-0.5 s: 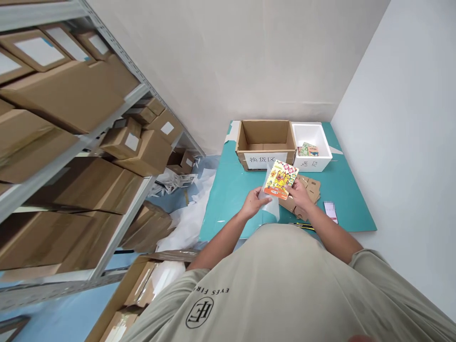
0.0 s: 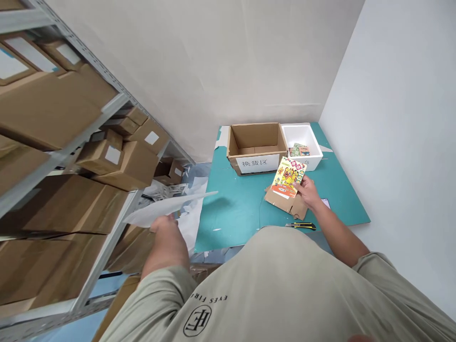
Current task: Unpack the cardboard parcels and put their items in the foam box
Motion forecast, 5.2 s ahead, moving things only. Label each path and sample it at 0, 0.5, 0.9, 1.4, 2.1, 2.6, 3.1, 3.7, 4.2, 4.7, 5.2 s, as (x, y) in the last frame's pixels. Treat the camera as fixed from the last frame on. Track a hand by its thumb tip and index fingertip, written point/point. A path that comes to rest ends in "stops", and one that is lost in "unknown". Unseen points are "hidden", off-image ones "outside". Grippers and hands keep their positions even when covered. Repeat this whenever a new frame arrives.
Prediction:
small colorful book: (289, 177) (286, 176) (286, 177) (285, 175) (281, 180) (283, 175) (281, 175) (278, 175) stops
white foam wrapping sheet: (224, 247) (169, 293) stops
right hand: (291, 182)/(292, 176) (289, 181)/(289, 176) (289, 181)/(289, 173) (293, 181)/(289, 171) (296, 177)/(277, 175) (294, 183)/(292, 173) stops

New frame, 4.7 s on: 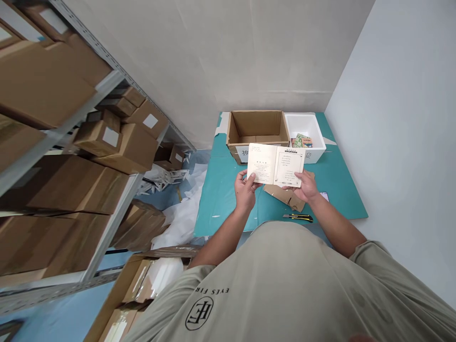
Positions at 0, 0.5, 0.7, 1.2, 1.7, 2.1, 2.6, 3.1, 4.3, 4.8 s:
small colorful book: (276, 165) (276, 166) (276, 166) (276, 167) (279, 170) (285, 173) (274, 173) (275, 171) (274, 171) (271, 168)
left hand: (254, 172)/(248, 173) (258, 175)/(251, 174) (259, 176)/(253, 177) (262, 178)/(260, 178) (266, 179)/(269, 177) (276, 179)/(277, 185) (275, 178)/(273, 174) (270, 175)/(270, 170) (269, 182)/(269, 171) (273, 178)/(273, 168)
right hand: (292, 173)/(289, 162) (292, 173)/(288, 163) (292, 173)/(288, 164) (291, 173)/(286, 167) (291, 169)/(282, 165) (295, 165)/(276, 170) (278, 178)/(279, 172) (281, 178)/(282, 172) (282, 179)/(281, 170) (280, 182)/(283, 161)

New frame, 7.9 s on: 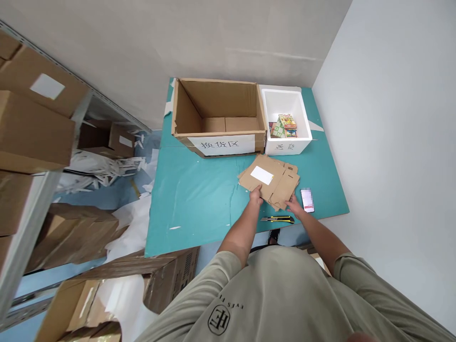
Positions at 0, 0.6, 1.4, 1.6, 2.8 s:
stack of flattened cardboard boxes: (270, 181) (250, 184) (208, 190) (217, 193) (336, 243)
left hand: (263, 181)/(260, 182) (235, 193)/(231, 190) (186, 205)/(185, 196) (193, 209)/(192, 198) (320, 259)/(316, 244)
right hand: (281, 200)/(287, 191) (276, 198)/(277, 194) (241, 215)/(249, 200) (244, 224)/(252, 206) (358, 322)/(359, 302)

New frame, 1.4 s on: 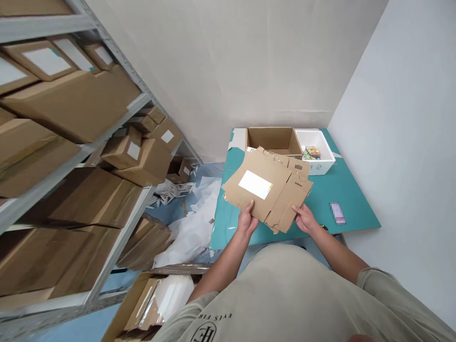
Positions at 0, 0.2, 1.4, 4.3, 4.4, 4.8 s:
stack of flattened cardboard boxes: (267, 189) (272, 193) (362, 236) (361, 296) stops
left hand: (253, 199)/(250, 195) (256, 202)/(253, 198) (360, 251)/(353, 240) (263, 235)/(263, 239) (260, 233)/(261, 237) (255, 232)/(256, 238)
right hand: (291, 206)/(293, 199) (294, 212)/(296, 204) (411, 311)/(410, 300) (338, 274)/(346, 265) (335, 271)/(342, 263) (322, 245)/(327, 235)

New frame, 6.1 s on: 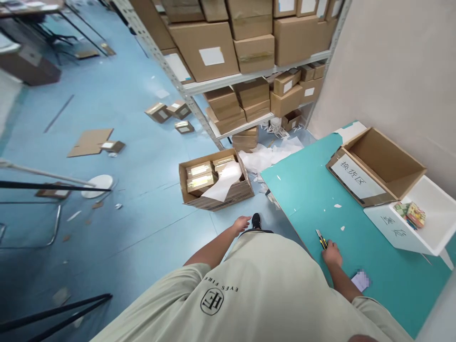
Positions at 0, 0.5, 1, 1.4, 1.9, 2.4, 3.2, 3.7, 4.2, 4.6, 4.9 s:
white foam wrapping sheet: (224, 181) (224, 181) (224, 181) (224, 181) (224, 181) (224, 181) (224, 181) (238, 169) (251, 158) (250, 152) (250, 152)
cardboard parcel with yellow tape and white labels: (201, 182) (201, 182) (201, 182) (201, 182) (200, 189) (200, 190) (192, 176) (276, 158) (292, 174) (307, 189) (308, 190)
left hand: (253, 214)/(249, 218) (225, 199)/(222, 204) (204, 189)/(198, 191) (204, 193)/(198, 186) (202, 201)/(201, 186) (208, 197)/(205, 185) (200, 196)/(202, 175) unknown
right hand: (325, 248)/(325, 242) (295, 214)/(299, 206) (253, 187)/(257, 179) (239, 188)/(243, 182) (242, 192)/(242, 192) (239, 186)/(242, 182) (213, 190)/(202, 171) (270, 177)/(288, 166) unknown

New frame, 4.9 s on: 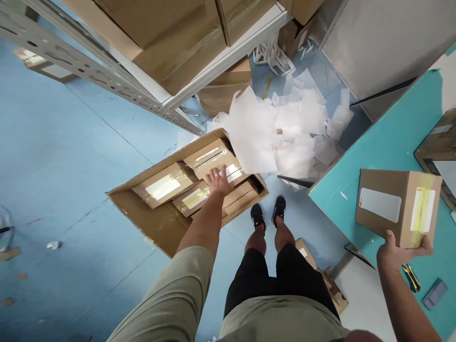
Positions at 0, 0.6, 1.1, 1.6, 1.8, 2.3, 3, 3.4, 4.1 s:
cardboard parcel with yellow tape and white labels: (399, 207) (387, 204) (402, 222) (416, 217) (418, 221) (415, 223) (407, 218) (397, 238) (381, 229)
taped cardboard parcel with white labels: (227, 171) (227, 183) (371, 190) (370, 204) stops
small brown cardboard parcel: hidden hidden (232, 181) (232, 181) (232, 181) (230, 178) (225, 194) (273, 208) (360, 193)
left hand: (235, 186)/(222, 166) (229, 206)/(208, 176) (382, 219)/(374, 178) (253, 193)/(244, 182) (242, 200)/(229, 187) (247, 198)/(249, 185) (232, 190)/(214, 173) (268, 181)/(246, 148) (353, 171)/(343, 144)
right hand: (381, 229)/(421, 236) (369, 223)/(402, 228) (378, 235)/(404, 245) (385, 234)/(412, 244) (384, 238)/(415, 244) (385, 241)/(414, 246) (382, 232)/(405, 237) (374, 243)/(391, 252) (357, 249)/(372, 237)

